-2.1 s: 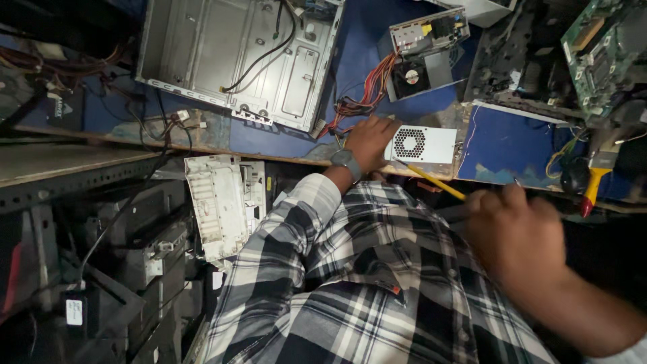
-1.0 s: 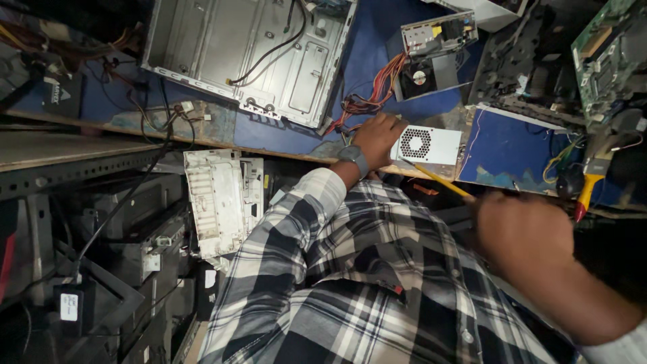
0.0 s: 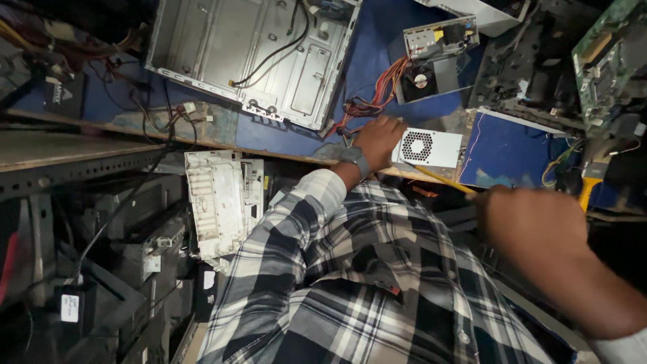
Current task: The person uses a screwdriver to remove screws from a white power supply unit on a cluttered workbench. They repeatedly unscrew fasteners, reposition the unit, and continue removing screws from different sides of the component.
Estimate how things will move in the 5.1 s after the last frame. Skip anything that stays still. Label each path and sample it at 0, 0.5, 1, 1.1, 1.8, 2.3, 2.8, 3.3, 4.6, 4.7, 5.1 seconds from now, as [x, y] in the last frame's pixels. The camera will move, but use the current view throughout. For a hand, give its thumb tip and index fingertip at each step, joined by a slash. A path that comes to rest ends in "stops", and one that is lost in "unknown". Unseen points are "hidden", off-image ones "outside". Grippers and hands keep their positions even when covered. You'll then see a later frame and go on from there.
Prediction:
long yellow screwdriver: [457, 186] [457, 186] [458, 185] [457, 183] [458, 185] [460, 186] [451, 189] [458, 200] [355, 197] [351, 201] [362, 204]
left hand: [397, 152]/[410, 124] [391, 153]/[412, 123] [392, 154]/[412, 125] [394, 154]/[411, 125] [392, 153]/[411, 125] [393, 152]/[409, 126] [395, 151]/[410, 124] [393, 155]/[407, 125] [335, 170]/[345, 172] [336, 173]/[339, 180] [355, 184]/[353, 179]
right hand: [489, 208]/[504, 216] [487, 205]/[507, 213] [490, 207]/[502, 204] [484, 198]/[508, 208] [480, 200]/[504, 208] [493, 215]/[502, 205] [481, 217]/[484, 205] [481, 231]/[503, 235] [492, 136]/[500, 145] [501, 131]/[507, 137] [505, 124]/[502, 134]

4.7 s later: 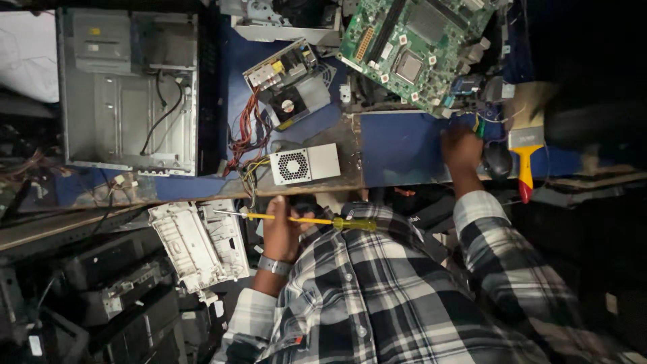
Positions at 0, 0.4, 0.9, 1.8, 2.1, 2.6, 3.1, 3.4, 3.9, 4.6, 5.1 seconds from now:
long yellow screwdriver: [301, 219] [313, 221] [323, 207] [342, 197] [373, 199] [375, 193] [379, 195] [379, 197] [397, 193] [422, 178] [426, 173]
left hand: [277, 198]/[288, 203] [299, 203]/[301, 198] [328, 190]/[330, 180] [329, 174]/[333, 173] [261, 145]/[263, 142] [289, 158]/[295, 151] [296, 161]/[299, 154] [296, 161]/[300, 154] [309, 155]/[307, 135] [341, 175]/[319, 140] [344, 175]/[323, 142]
right hand: [434, 117]/[445, 121] [443, 108]/[448, 117] [332, 187]/[330, 190] [348, 210]/[354, 211] [393, 224]/[391, 216] [406, 225]/[404, 214] [412, 228]/[411, 215] [412, 234]/[413, 224] [431, 229]/[430, 215] [458, 210]/[466, 193] [458, 202]/[470, 189]

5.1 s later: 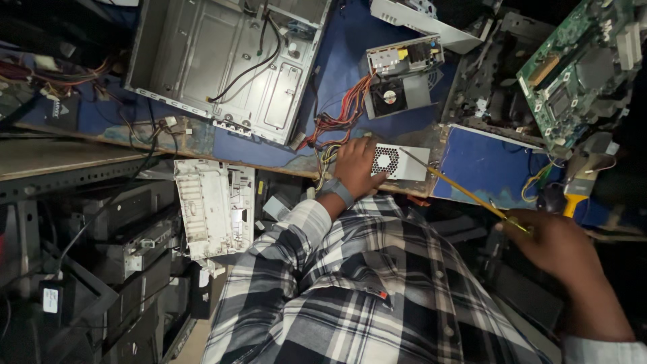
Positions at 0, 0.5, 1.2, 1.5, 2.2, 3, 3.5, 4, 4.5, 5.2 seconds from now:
long yellow screwdriver: [471, 194] [473, 193] [463, 167] [457, 157] [467, 156] [471, 154] [476, 148] [480, 153] [469, 154] [474, 150]
left hand: [387, 175]/[376, 137] [386, 175]/[376, 138] [391, 174]/[381, 135] [392, 172]/[383, 134] [387, 174]/[387, 131] [388, 175]/[389, 132] [389, 176]/[390, 133] [388, 177]/[390, 134] [388, 177]/[391, 135] [383, 176]/[394, 138]
right hand: [500, 229]/[509, 219] [501, 225]/[509, 213] [483, 189]/[498, 188] [483, 162]/[487, 162] [486, 169]/[521, 179] [484, 171]/[517, 166] [496, 161]/[530, 162] [514, 179]/[521, 173] [489, 157]/[516, 165] [498, 160]/[515, 160]

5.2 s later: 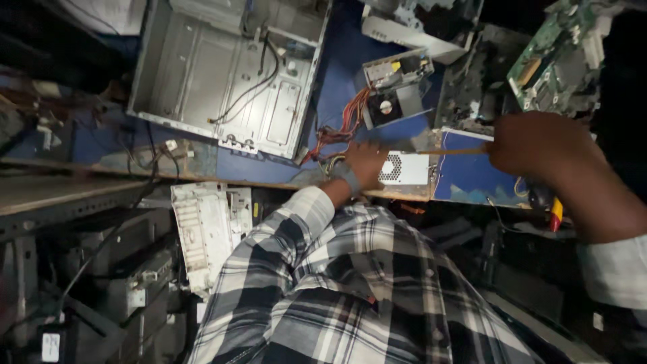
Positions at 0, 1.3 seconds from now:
right hand: [494, 157]/[509, 156] [497, 170]/[509, 162]

